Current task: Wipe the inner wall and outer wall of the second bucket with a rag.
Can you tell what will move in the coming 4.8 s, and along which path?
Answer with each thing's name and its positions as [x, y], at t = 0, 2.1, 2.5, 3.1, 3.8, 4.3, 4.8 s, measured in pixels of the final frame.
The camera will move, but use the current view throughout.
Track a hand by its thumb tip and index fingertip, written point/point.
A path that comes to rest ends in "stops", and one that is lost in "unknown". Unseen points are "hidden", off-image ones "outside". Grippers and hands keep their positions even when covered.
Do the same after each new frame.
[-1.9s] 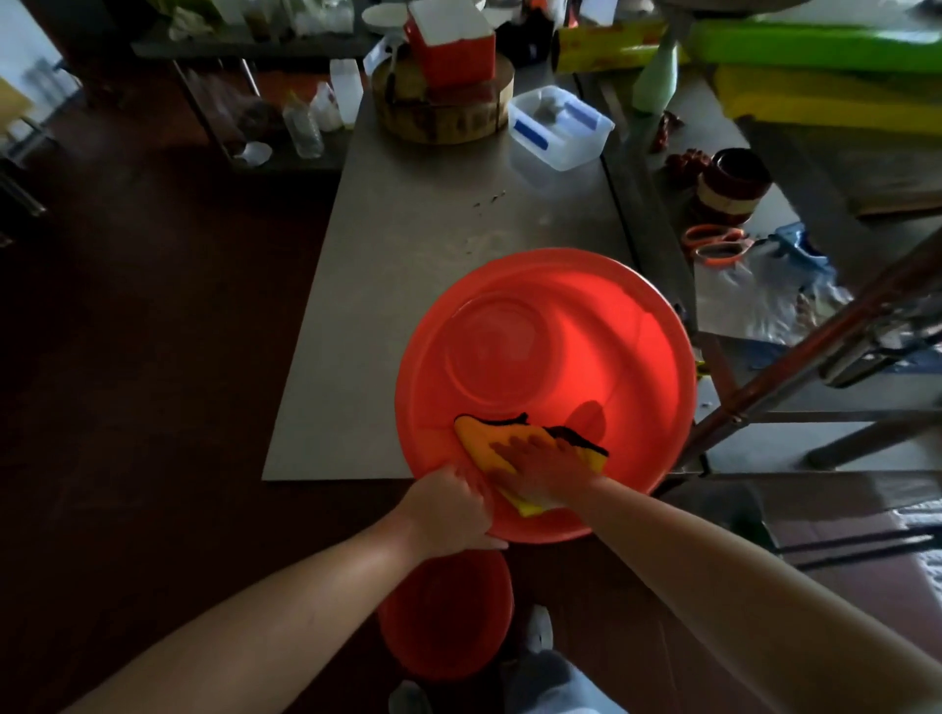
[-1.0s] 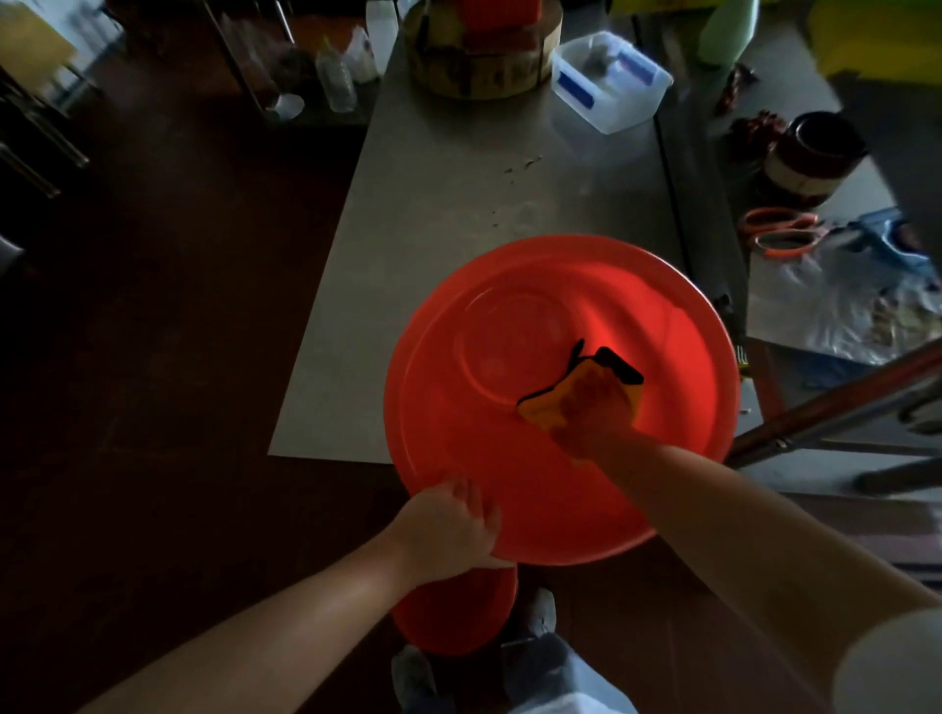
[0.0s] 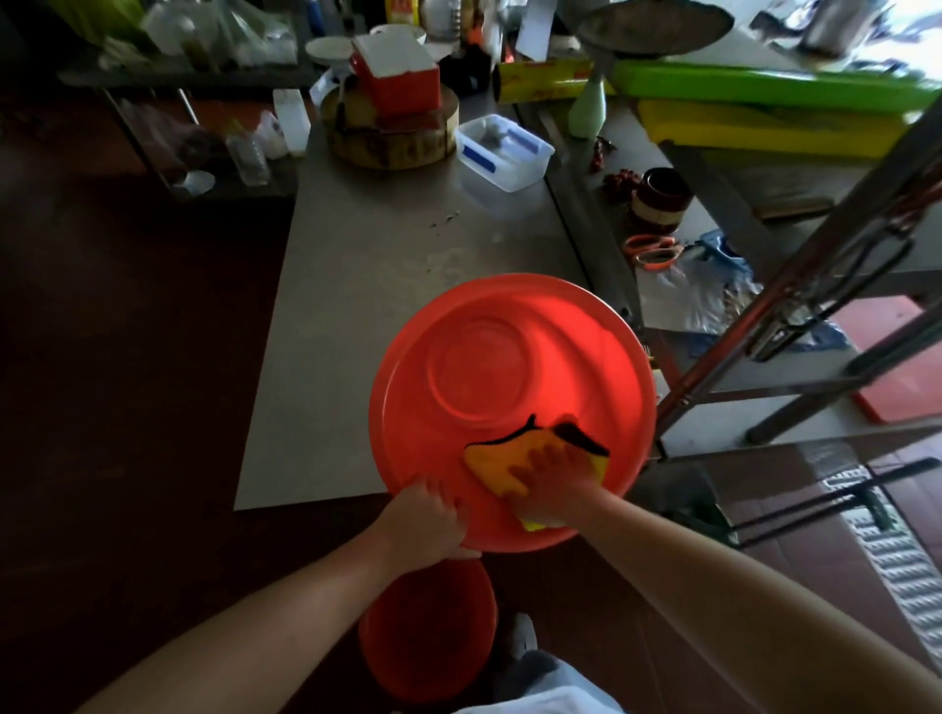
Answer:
red plastic bucket with wire handle: [509, 406] [514, 371] [530, 374] [507, 350] [453, 316] [379, 329] [382, 338]
yellow rag with black trim: [536, 467] [566, 442] [541, 420] [507, 365] [454, 382] [391, 384] [385, 384]
left hand: [469, 562]/[435, 518] [500, 517]/[456, 484] [498, 525]/[458, 496] [518, 486]/[462, 474] [462, 415]/[418, 404] [346, 366]/[363, 352] [336, 324]/[357, 303]
right hand: [516, 489]/[521, 456] [532, 467]/[547, 439] [503, 446]/[525, 428] [496, 367]/[498, 361] [431, 349]/[433, 327] [387, 337]/[406, 315] [394, 348]/[411, 325]

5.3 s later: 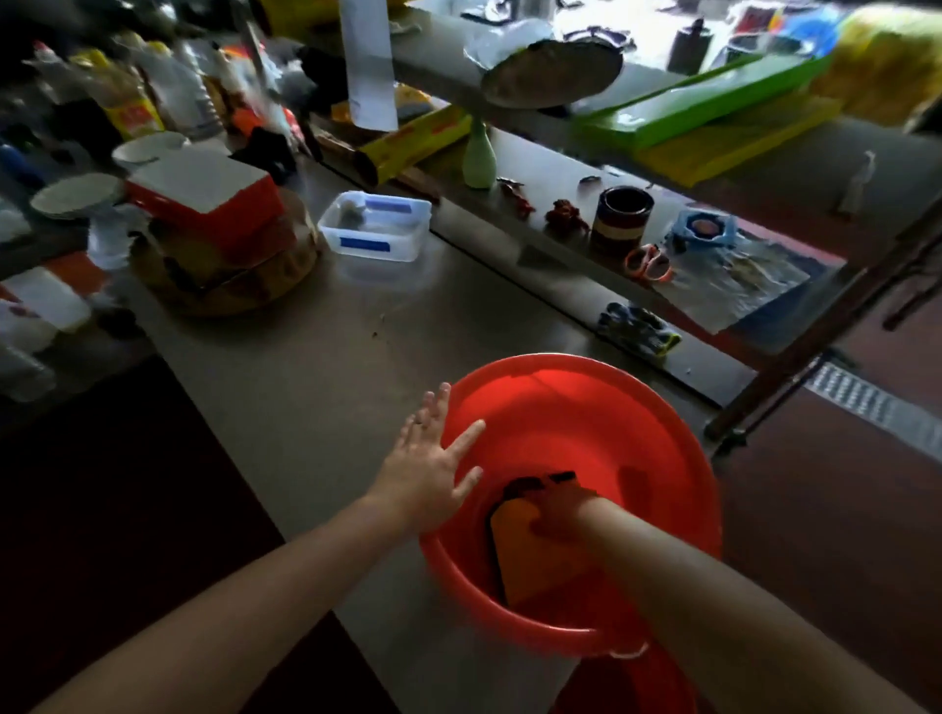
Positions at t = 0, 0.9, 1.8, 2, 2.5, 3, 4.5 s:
yellow rag with black trim: [542, 542] [507, 512] [506, 510] [556, 499] [511, 520] [531, 524] [523, 549]
left hand: [476, 466]/[477, 418] [476, 471]/[476, 445] [472, 461]/[480, 433] stops
right hand: [534, 525]/[522, 488] [480, 510]/[490, 482] [489, 518]/[481, 489] [555, 512]/[545, 480] [492, 536]/[485, 495] [515, 539]/[512, 502] [529, 558]/[532, 559]

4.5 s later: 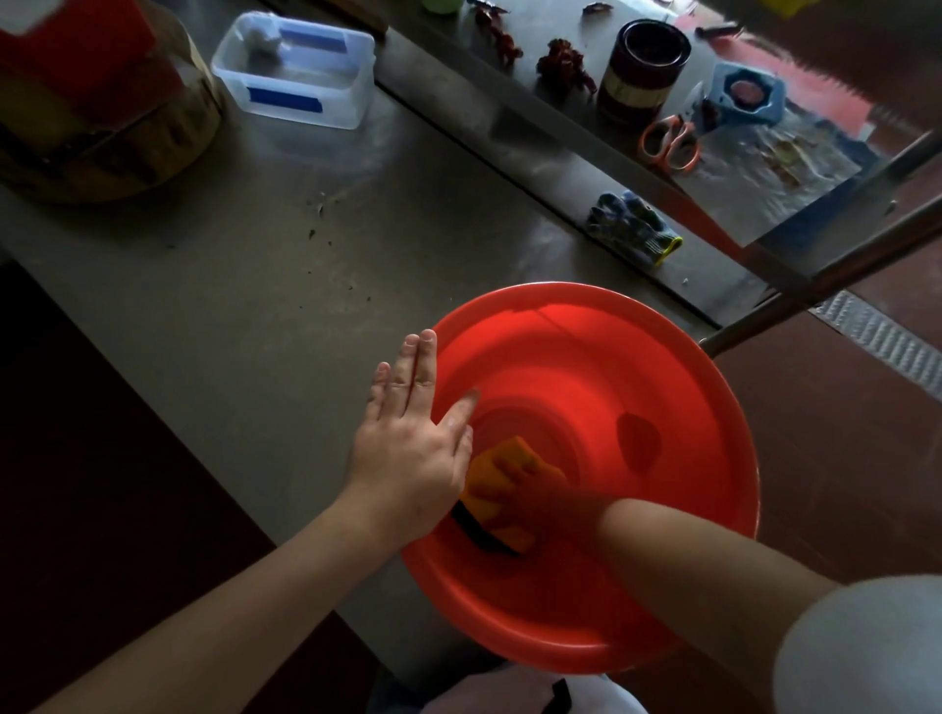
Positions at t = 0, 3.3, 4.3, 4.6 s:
red plastic bucket with wire handle: [577, 474] [573, 473] [565, 448] [568, 474]
yellow rag with black trim: [505, 493] [534, 479] [543, 491] [549, 481]
left hand: [464, 426]/[468, 389] [460, 426]/[457, 407] [459, 420]/[449, 404] [489, 461]/[496, 399]
right hand: [512, 505]/[514, 501] [526, 467]/[526, 462] [547, 452]/[541, 439] [569, 447]/[543, 420]

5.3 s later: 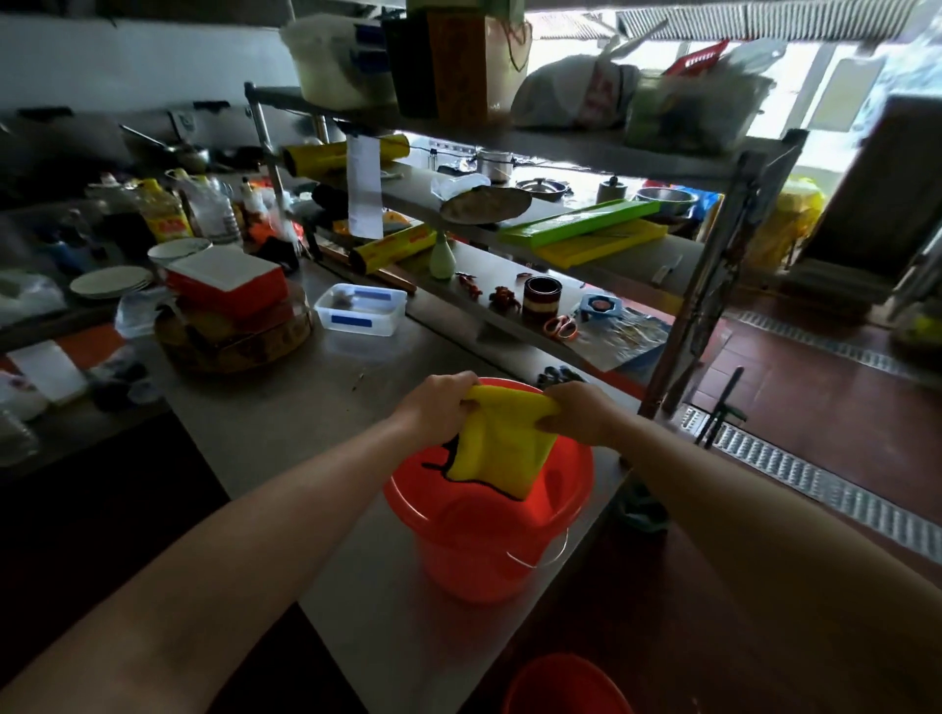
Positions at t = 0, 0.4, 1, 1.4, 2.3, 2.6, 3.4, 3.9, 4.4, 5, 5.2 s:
red plastic bucket with wire handle: [486, 501] [486, 501] [486, 501] [486, 501] [486, 501] [486, 501] [486, 501] [485, 491] [495, 515] [474, 515] [465, 507]
yellow rag with black trim: [500, 439] [593, 409] [693, 439] [692, 474] [606, 472] [599, 472] [599, 486] stops
left hand: [472, 403]/[476, 396] [542, 379]/[539, 373] [639, 426]/[624, 395] [647, 481]/[637, 441] [570, 466]/[566, 461] [588, 476]/[584, 473] [599, 428]/[586, 401] [569, 485]/[547, 486] [493, 449]/[468, 437] [568, 524]/[496, 476] [555, 512]/[476, 463]
right hand: [536, 426]/[540, 407] [616, 385]/[619, 375] [696, 407]/[688, 396] [694, 447]/[683, 432] [600, 440]/[588, 436] [603, 444]/[585, 440] [596, 402]/[570, 386] [562, 442]/[544, 436] [505, 408]/[497, 409] [452, 414]/[430, 407] [454, 441]/[430, 420]

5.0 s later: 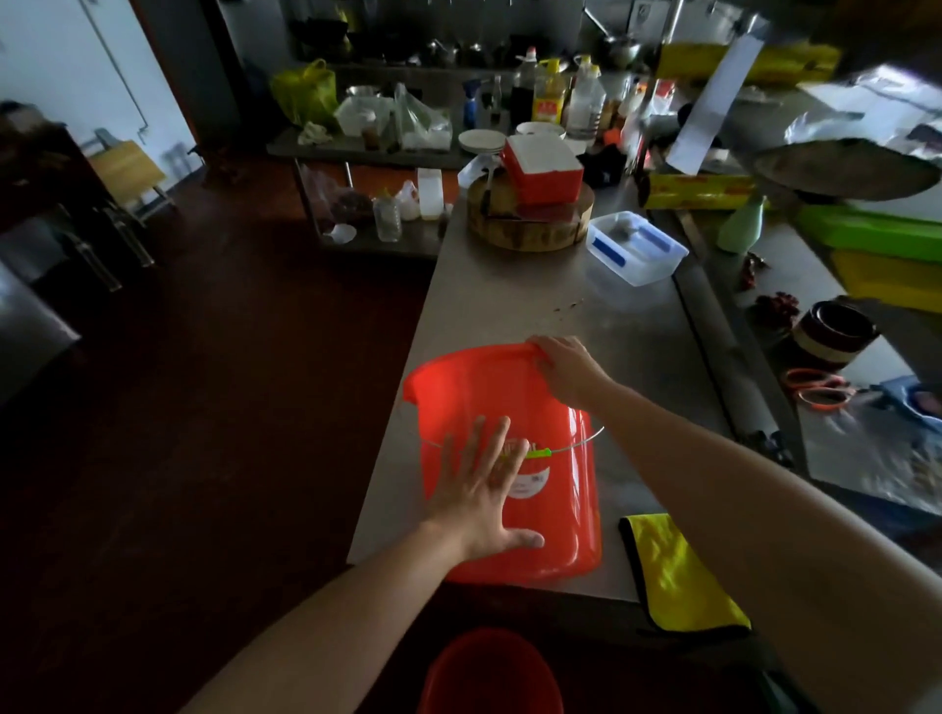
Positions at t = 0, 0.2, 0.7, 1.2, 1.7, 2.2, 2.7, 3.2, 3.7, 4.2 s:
red plastic bucket with wire handle: [506, 462] [508, 451] [521, 448] [547, 444] [558, 438] [559, 440] [549, 450] [516, 452] [501, 452] [502, 452]
yellow rag with black trim: [680, 577] [680, 577] [680, 577] [680, 577] [679, 562] [673, 565] [688, 512] [604, 460] [543, 427] [538, 415]
left hand: [541, 538]/[519, 437] [542, 517]/[519, 415] [580, 494]/[552, 412] [641, 480]/[624, 420] [655, 486]/[643, 431] [654, 485]/[643, 432] [594, 439]/[595, 415] [522, 398]/[520, 396] [470, 317]/[466, 308] [457, 362]/[464, 333]
right hand: [539, 360]/[531, 341] [524, 384]/[527, 354] [577, 422]/[578, 391] [681, 508]/[685, 475] [688, 557]/[707, 523] [700, 554]/[713, 554] [679, 489]/[686, 475] [584, 480]/[601, 448] [506, 458]/[507, 415] [494, 434]/[506, 396]

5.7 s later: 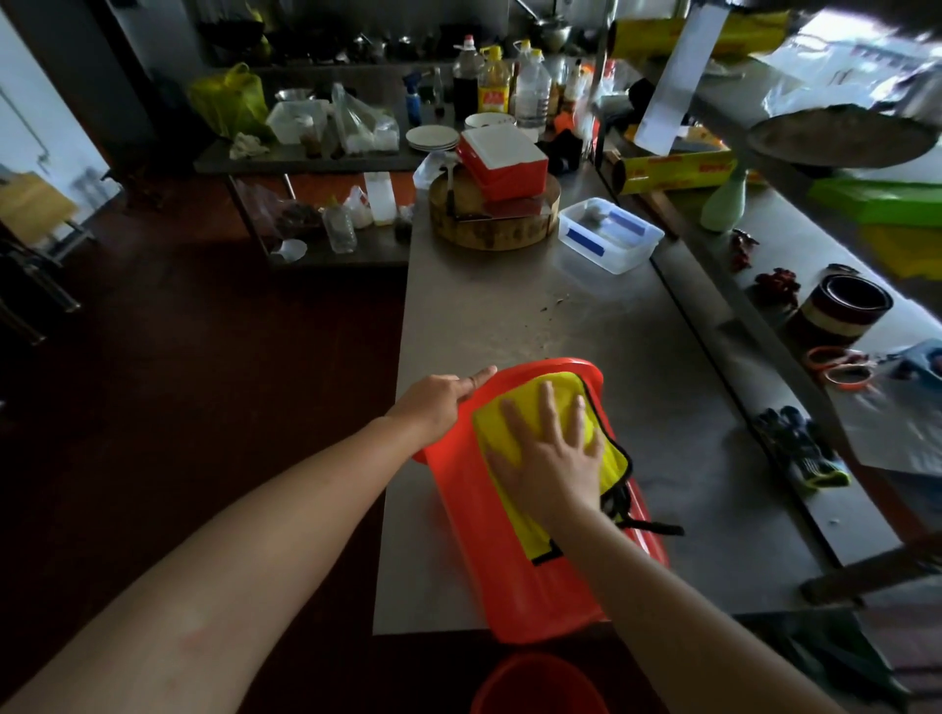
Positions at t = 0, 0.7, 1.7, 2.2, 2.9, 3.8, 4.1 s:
red plastic bucket with wire handle: [536, 495] [541, 498] [549, 494] stops
yellow rag with black trim: [551, 459] [616, 495] [620, 525] [580, 538] [556, 561] [588, 553] [545, 466]
left hand: [462, 393]/[495, 364] [462, 388]/[499, 360] [469, 384]/[509, 357] [466, 389]/[508, 358] [478, 385]/[517, 355] [495, 385]/[514, 362] [490, 382]/[508, 361]
right hand: [484, 457]/[504, 406] [584, 455]/[610, 418] [568, 502]/[592, 449] [534, 544]/[542, 486] [512, 613]/[505, 549] [526, 563]/[531, 506] [487, 469]/[501, 418]

